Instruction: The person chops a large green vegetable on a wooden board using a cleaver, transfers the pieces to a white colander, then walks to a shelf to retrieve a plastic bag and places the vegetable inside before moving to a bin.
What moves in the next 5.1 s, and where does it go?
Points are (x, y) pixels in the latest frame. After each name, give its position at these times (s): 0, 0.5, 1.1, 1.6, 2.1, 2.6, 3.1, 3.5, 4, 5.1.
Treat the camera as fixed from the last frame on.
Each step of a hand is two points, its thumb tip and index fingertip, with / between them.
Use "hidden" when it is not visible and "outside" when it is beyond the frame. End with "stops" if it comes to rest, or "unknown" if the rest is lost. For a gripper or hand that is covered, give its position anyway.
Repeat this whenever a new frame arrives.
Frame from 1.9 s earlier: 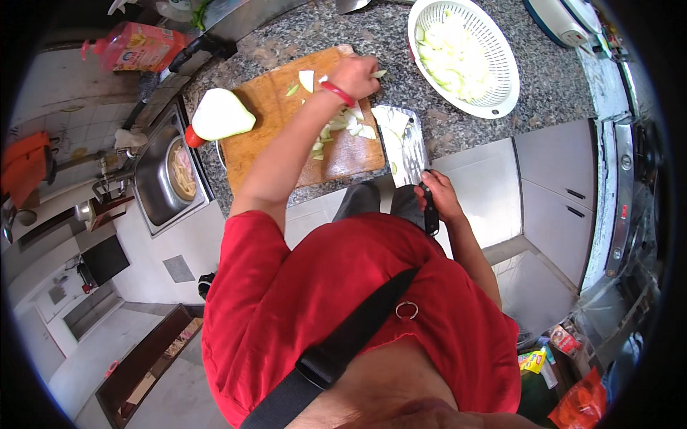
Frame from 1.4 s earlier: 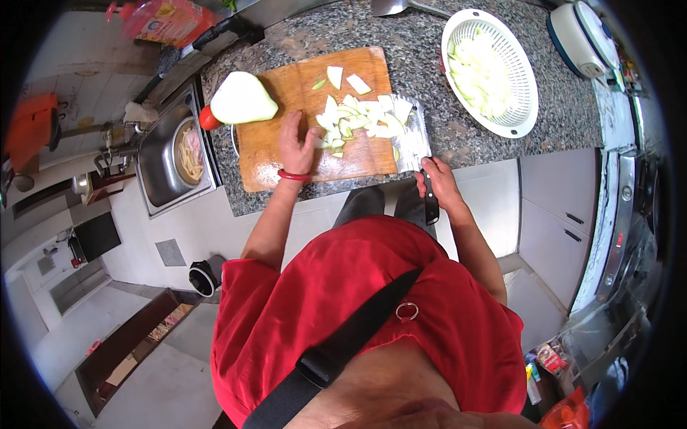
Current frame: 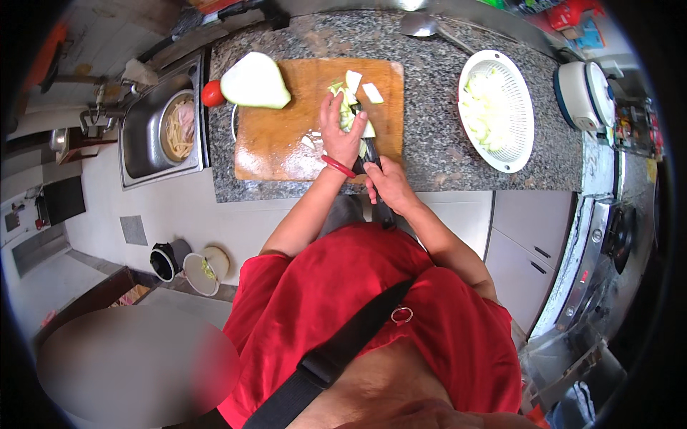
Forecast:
steel cleaver with black handle: (368, 145) (494, 139) (530, 134) (470, 123) (406, 106) (387, 127) (372, 156) (394, 156) (517, 129) (537, 122)
pile of chopped gourd slices: (352, 114) (493, 109) (487, 111) stops
small bunch of gourd slices: (361, 87) (361, 87) (361, 87) (355, 90) (369, 97) (360, 124) (351, 144) (380, 129) (536, 105) hidden
left hand: (365, 116)/(342, 95) (507, 125)/(488, 83) (491, 86)/(488, 79) (394, 70)/(391, 65) (360, 101)/(358, 94) (304, 146)/(304, 139) (341, 152)/(329, 132) (371, 142)/(361, 118) (506, 119)/(513, 93) (500, 120)/(499, 120)
right hand: (368, 165)/(371, 176) (492, 150)/(486, 162) (534, 158)/(529, 166) (483, 159)/(480, 161) (422, 127)/(424, 132) (409, 142)/(413, 148) (394, 171)/(398, 174) (417, 176)/(419, 181) (525, 152)/(520, 160) (542, 147)/(539, 154)

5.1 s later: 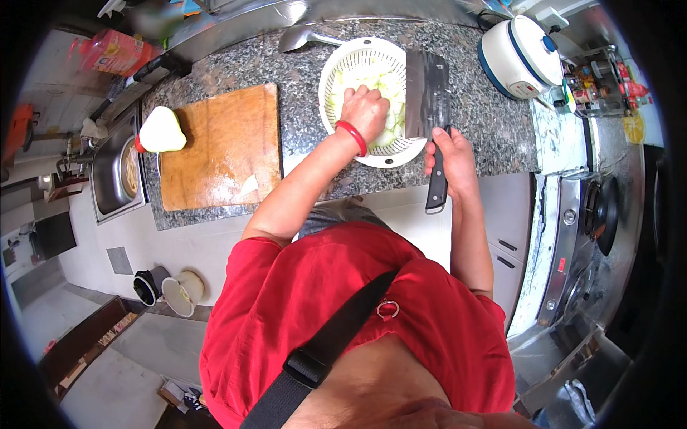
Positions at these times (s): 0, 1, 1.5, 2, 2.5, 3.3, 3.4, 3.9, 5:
steel cleaver with black handle: (428, 102) (335, 130) (426, 108) (430, 117) (277, 154) (235, 134) stops
left hand: (384, 113)/(384, 112) (260, 177)/(252, 178) (361, 92)/(355, 83) (359, 84)/(361, 83) (256, 197)/(256, 195) (186, 181)/(183, 173) (170, 165)/(167, 160) (172, 132)/(170, 127) (299, 309)/(297, 310)
right hand: (435, 129)/(433, 138) (371, 169)/(378, 147) (443, 159)/(458, 138) (450, 160)/(464, 144) (313, 188)/(315, 170) (266, 157)/(264, 146) (277, 159)/(278, 148) (302, 177)/(303, 172) (250, 241)/(248, 239)

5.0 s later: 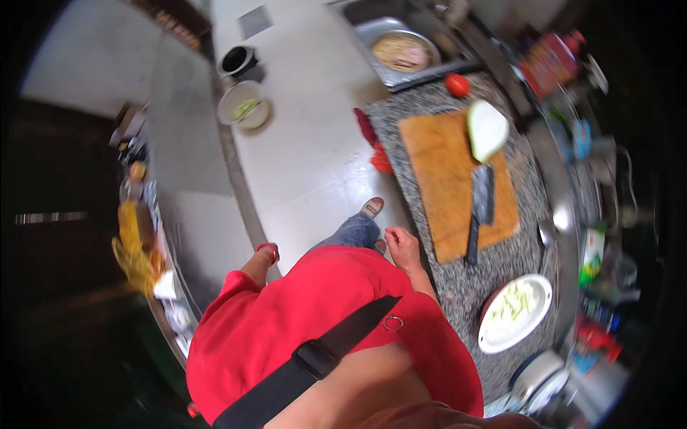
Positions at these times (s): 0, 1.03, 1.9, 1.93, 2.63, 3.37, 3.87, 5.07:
left hand: (283, 256)/(279, 253) (241, 141)/(237, 130) (259, 103)/(259, 106) (259, 96)/(259, 99) outside outside outside outside
right hand: (391, 234)/(391, 231) (354, 145)/(357, 147) (318, 47)/(321, 50) (321, 46)/(324, 49) (370, 12)/(370, 16) (437, 6)/(435, 7) outside outside

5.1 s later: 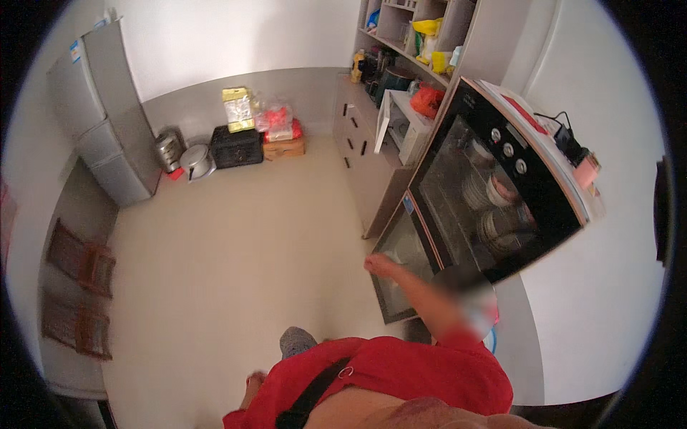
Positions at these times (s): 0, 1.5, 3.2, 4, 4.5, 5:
clear plastic bag: hidden hidden hidden (382, 155) (365, 202) (399, 302)
white microwave door: (382, 122) (382, 122) (399, 117) (402, 121) (398, 106) hidden
left hand: (269, 377)/(263, 381) (288, 190)/(285, 192) (400, 143)/(405, 149) (403, 140)/(406, 143) (372, 200)/(369, 204) (406, 298)/(402, 300)
right hand: (364, 269)/(368, 271) (465, 34)/(470, 36) (429, 25)/(441, 24) (380, 153)/(386, 160) (354, 197)/(360, 207) (384, 295)/(385, 299)

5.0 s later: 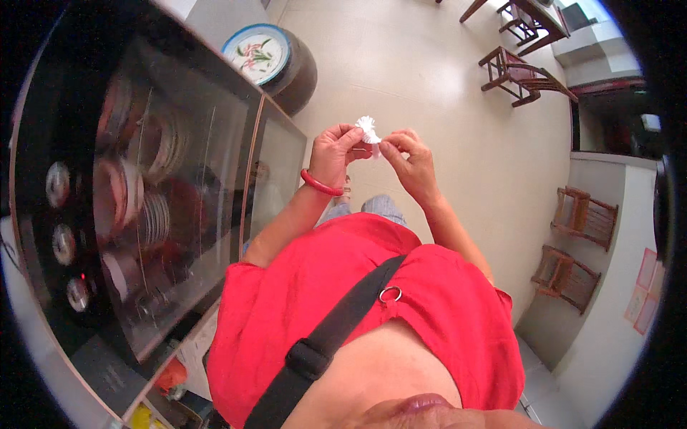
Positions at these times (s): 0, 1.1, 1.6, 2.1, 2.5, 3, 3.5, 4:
clear plastic bag: (368, 133) outside outside outside outside outside outside hidden
left hand: (357, 132)/(361, 134) outside outside outside outside outside outside unknown
right hand: (384, 151)/(384, 146) outside outside outside outside outside outside unknown

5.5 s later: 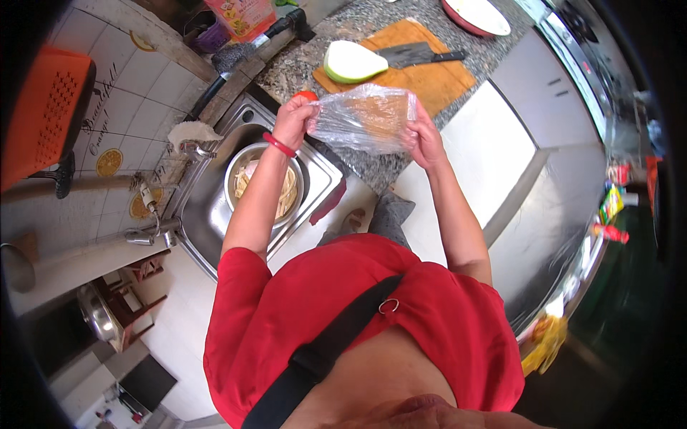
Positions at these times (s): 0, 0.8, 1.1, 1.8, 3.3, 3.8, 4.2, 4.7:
large green gourd half: (352, 62) (352, 62) (353, 65) (372, 88) (362, 112) (353, 113) (344, 114) (337, 106)
clear plastic bag: (363, 119) (352, 79) (350, 82) (370, 111) (373, 127) (368, 123) (357, 122) (352, 115)
left hand: (316, 109)/(312, 109) (315, 56)/(320, 66) (320, 62)/(327, 69) (337, 99)/(362, 91) (330, 113)/(359, 97) (330, 122)/(359, 109) (332, 124)/(353, 112) (329, 121)/(348, 107)
right hand: (408, 123)/(406, 94) (385, 83)/(380, 67) (386, 79)/(379, 75) (391, 73)/(382, 76) (378, 95)/(369, 91) (390, 109)/(391, 102) (371, 132)/(363, 123) (363, 135)/(366, 129)

